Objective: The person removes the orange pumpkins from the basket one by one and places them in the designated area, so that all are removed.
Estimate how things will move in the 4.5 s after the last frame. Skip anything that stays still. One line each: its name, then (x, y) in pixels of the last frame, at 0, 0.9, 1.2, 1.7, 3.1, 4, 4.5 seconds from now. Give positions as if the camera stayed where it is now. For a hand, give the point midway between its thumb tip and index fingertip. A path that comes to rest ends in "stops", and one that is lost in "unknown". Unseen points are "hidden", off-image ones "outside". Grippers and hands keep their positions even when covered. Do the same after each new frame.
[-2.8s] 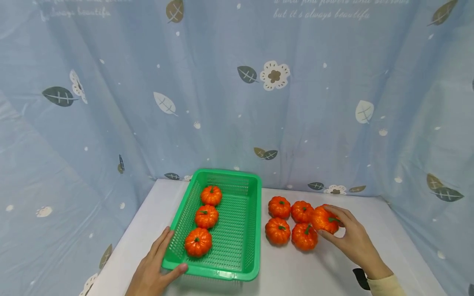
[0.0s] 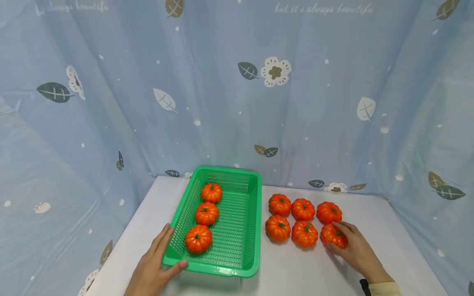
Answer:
right hand: (330, 238) (329, 238) (329, 237) (328, 231) (255, 237) (210, 224) (195, 221)

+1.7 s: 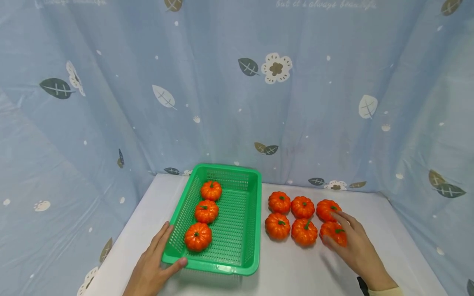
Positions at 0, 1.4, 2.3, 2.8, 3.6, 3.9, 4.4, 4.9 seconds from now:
right hand: (328, 229) (255, 235) (210, 222) (194, 219) (191, 235) (193, 241) (194, 246) (194, 249)

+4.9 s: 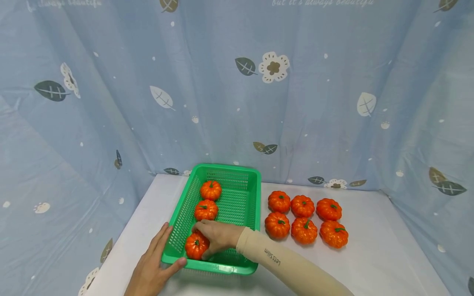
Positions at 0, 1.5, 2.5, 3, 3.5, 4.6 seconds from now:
small orange pumpkin: (197, 245) (198, 239) (217, 226) (235, 219) (258, 217) (280, 248)
right hand: (194, 249) (192, 242) (212, 229) (231, 224) (257, 220) (277, 252)

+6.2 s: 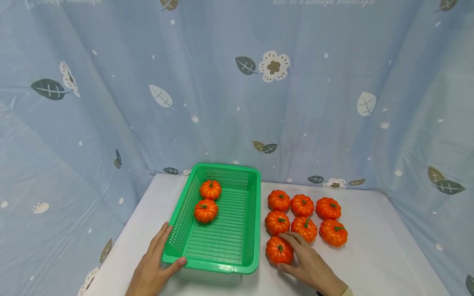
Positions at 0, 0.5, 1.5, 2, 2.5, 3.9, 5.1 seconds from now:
right hand: (276, 253) (279, 251) (256, 235) (239, 229) (226, 218) (197, 194) (199, 213)

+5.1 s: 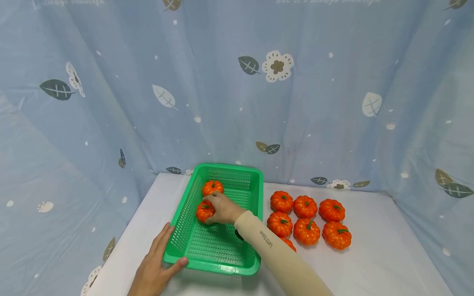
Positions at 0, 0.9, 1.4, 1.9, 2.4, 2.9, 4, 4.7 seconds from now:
small orange pumpkin: (207, 212) (206, 218) (205, 216) (204, 213) (210, 207) (228, 209) (271, 216) (294, 224)
right hand: (201, 213) (203, 219) (201, 219) (199, 214) (206, 207) (223, 211) (268, 218) (291, 226)

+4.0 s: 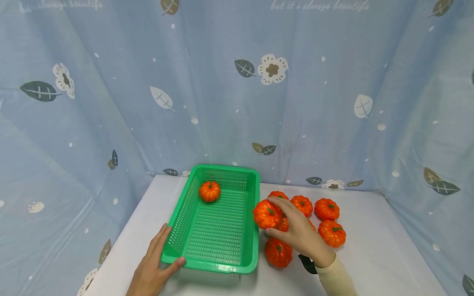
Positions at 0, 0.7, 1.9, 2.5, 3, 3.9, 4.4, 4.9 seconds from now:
small orange pumpkin: (268, 215) (290, 223) (310, 244) (311, 253) stops
right hand: (264, 217) (288, 224) (309, 245) (308, 256) (304, 258) (303, 257) (301, 238) (272, 225)

